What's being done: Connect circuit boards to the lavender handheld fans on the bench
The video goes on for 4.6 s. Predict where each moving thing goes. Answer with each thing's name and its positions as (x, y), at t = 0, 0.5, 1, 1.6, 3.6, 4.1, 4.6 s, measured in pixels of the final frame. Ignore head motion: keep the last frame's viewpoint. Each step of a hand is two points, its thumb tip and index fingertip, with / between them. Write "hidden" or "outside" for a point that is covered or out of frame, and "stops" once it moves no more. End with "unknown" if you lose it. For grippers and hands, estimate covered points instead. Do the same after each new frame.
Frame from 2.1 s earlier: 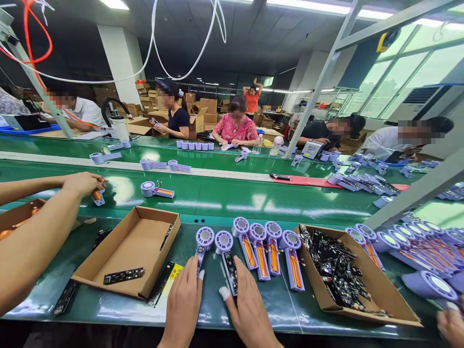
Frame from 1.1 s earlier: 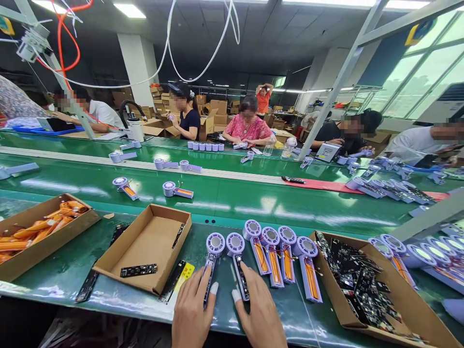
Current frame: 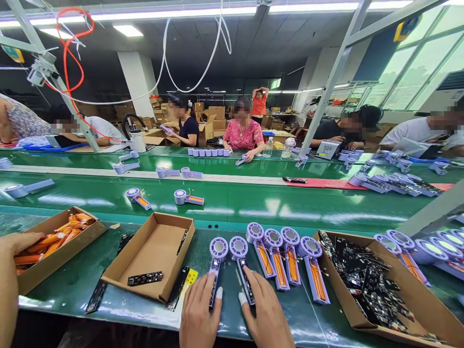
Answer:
lavender handheld fan with circuit board: (216, 263) (217, 261) (218, 261) (217, 260) (265, 203) (278, 207) (278, 207)
lavender handheld fan with circuit board: (242, 265) (243, 263) (243, 263) (241, 262) (274, 199) (287, 204) (287, 204)
left hand: (215, 292)/(215, 272) (214, 289)/(216, 269) (213, 292)/(217, 269) (212, 291)/(216, 271) (144, 205)/(146, 198) (101, 175)/(118, 175) (131, 204)/(133, 197)
right hand: (250, 297)/(246, 268) (249, 294)/(244, 268) (250, 295)/(244, 268) (250, 293)/(243, 267) (259, 203)/(262, 199) (210, 211)/(212, 208) unknown

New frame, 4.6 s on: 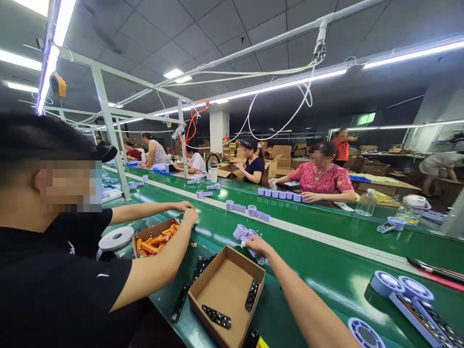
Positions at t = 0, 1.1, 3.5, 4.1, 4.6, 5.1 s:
narrow black circuit board: (216, 316) (239, 293) outside outside outside outside
left hand: (219, 226)/(220, 220) (244, 293)/(236, 274) outside outside outside outside

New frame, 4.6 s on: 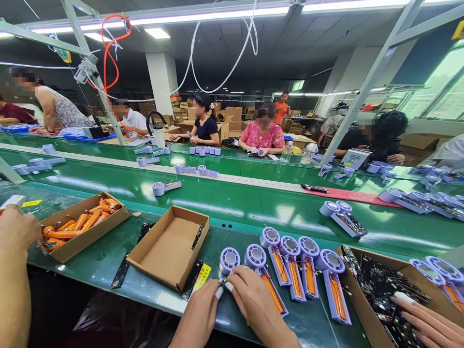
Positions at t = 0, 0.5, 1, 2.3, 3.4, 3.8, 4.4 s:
lavender handheld fan with orange battery: (229, 265) (229, 265) (234, 282) stops
left hand: (220, 292)/(228, 300) (222, 288)/(229, 295) (223, 277)/(228, 286) (222, 289)/(226, 279) (214, 299)/(230, 279) (213, 295)/(230, 279) (214, 295)/(230, 276)
right hand: (237, 284)/(227, 280) (238, 286)/(226, 279) (260, 295)/(253, 277) (236, 279)/(228, 278) (237, 273)/(234, 270) (240, 274)/(232, 270) (241, 276)/(232, 264)

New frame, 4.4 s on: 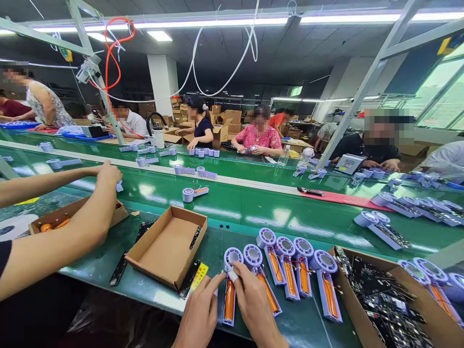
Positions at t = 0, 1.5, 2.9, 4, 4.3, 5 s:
lavender handheld fan with orange battery: (231, 282) (234, 284) (232, 288) (231, 295) (232, 288) (225, 274)
narrow black circuit board: hidden (213, 283) (254, 322) (242, 324) (245, 319) (235, 307)
left hand: (210, 294)/(226, 276) (222, 286)/(228, 271) (238, 291)/(235, 276) (232, 295)/(231, 282) (233, 290)/(232, 279) (224, 290)/(223, 273)
right hand: (237, 276)/(229, 264) (230, 274)/(222, 276) (252, 288)/(247, 281) (241, 298)/(244, 328) (242, 299)/(239, 312) (235, 313)/(231, 277)

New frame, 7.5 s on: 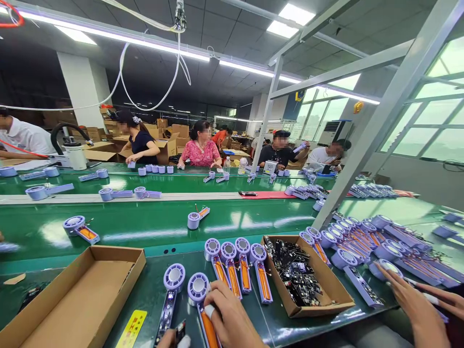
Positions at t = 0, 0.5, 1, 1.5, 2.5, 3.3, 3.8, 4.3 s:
lavender handheld fan with orange battery: (204, 307) (198, 321) stops
narrow black circuit board: (170, 331) (181, 330) (184, 324) (177, 332) (188, 330) (192, 325) (186, 330) (186, 327)
right hand: (215, 307)/(206, 308) (223, 305)/(215, 299) (218, 323)/(196, 310) (206, 323)/(195, 327) (208, 321)/(194, 320) (203, 319)/(192, 327) (219, 318)/(216, 312) (211, 317)/(205, 320)

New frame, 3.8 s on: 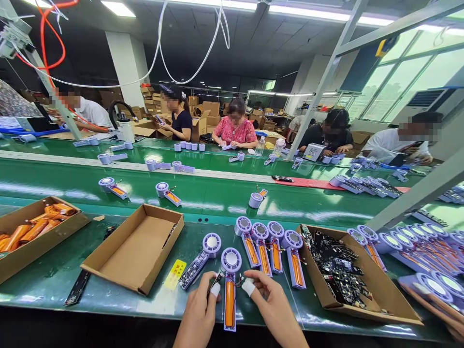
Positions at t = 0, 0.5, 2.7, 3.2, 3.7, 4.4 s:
narrow black circuit board: (215, 283) (216, 281) hidden (205, 283) (208, 283) (214, 285)
right hand: (245, 282)/(241, 277) (238, 280)/(232, 281) (222, 273)/(217, 265) (233, 285)/(227, 267) (238, 273)/(236, 264) (355, 286)/(326, 267)

